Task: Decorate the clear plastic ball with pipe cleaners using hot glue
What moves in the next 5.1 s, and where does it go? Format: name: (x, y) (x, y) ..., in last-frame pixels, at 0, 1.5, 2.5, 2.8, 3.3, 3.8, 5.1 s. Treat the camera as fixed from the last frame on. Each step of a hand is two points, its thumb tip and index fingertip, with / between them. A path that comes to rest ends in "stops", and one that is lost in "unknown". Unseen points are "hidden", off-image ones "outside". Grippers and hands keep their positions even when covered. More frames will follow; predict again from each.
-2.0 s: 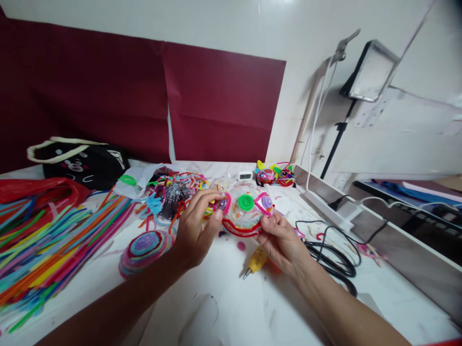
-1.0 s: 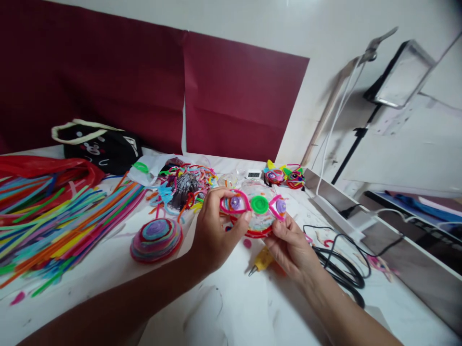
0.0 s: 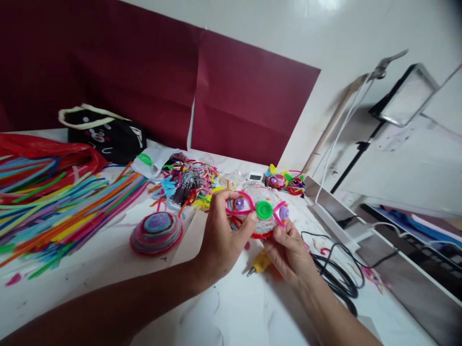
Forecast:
left hand: (250, 214)/(238, 198) (249, 213)/(238, 188) (252, 216)/(239, 190) (252, 217)/(239, 190) (252, 214)/(239, 193) (253, 214)/(242, 193) (259, 218)/(241, 187)

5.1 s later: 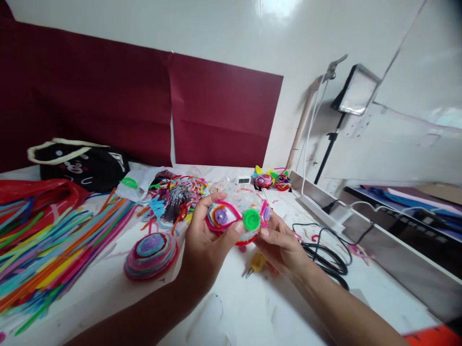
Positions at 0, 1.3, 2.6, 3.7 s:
clear plastic ball with green button and red trim: (245, 215) (231, 203) (220, 194) (228, 198)
yellow hot glue gun: (258, 261) (258, 261) (286, 221) (300, 189)
pink and purple pipe cleaner eye: (222, 216) (213, 200) (200, 192) (205, 199)
left hand: (241, 223)/(223, 198) (229, 202)/(216, 186) (214, 194)/(201, 178) (225, 206)/(207, 183)
right hand: (261, 232)/(256, 202) (311, 226)/(311, 223) (297, 243)/(288, 222) (291, 216)/(291, 209)

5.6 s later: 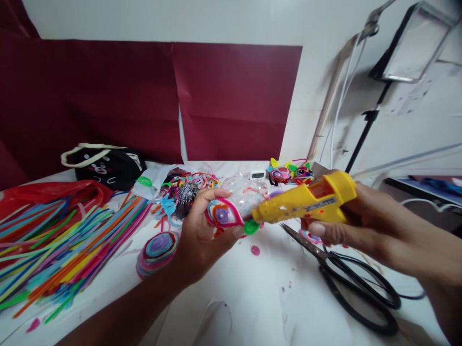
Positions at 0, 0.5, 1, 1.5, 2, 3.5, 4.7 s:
clear plastic ball with green button and red trim: (242, 205) (243, 204) (242, 204) (239, 205) (232, 204) (224, 199) (225, 200)
yellow hot glue gun: (307, 201) (303, 200) (299, 200) (304, 195) (291, 219) (257, 247) (257, 247)
pink and purple pipe cleaner eye: (223, 215) (225, 215) (223, 214) (219, 212) (212, 203) (202, 198) (205, 199)
left hand: (243, 231)/(228, 198) (243, 228)/(232, 198) (244, 227)/(229, 198) (242, 225)/(224, 197) (231, 213)/(215, 187) (220, 201)/(205, 183) (221, 202)/(205, 179)

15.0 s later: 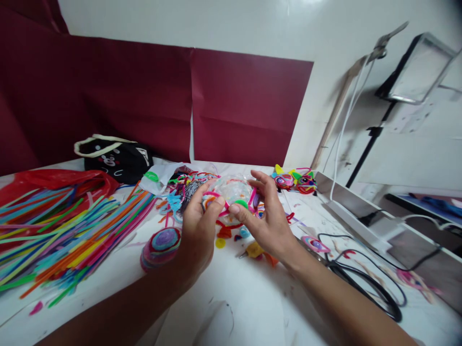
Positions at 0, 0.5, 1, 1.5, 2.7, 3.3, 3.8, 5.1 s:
clear plastic ball with green button and red trim: (235, 200) (234, 201) (235, 201) (235, 201) (233, 207) (226, 203) stops
yellow hot glue gun: (256, 250) (256, 250) (256, 250) (256, 250) (265, 246) (270, 232) (288, 225) hidden
left hand: (222, 195)/(212, 178) (222, 194)/(211, 177) (221, 196)/(212, 177) (221, 195)/(213, 178) (224, 195)/(223, 194) (216, 193)/(215, 193) (215, 194)/(214, 191) (217, 196)/(216, 196)
right hand: (231, 207)/(251, 173) (239, 201)/(250, 173) (229, 211)/(249, 174) (230, 208)/(249, 174) (285, 262)/(287, 263) (291, 250)/(283, 242) (267, 246)/(271, 238) unknown

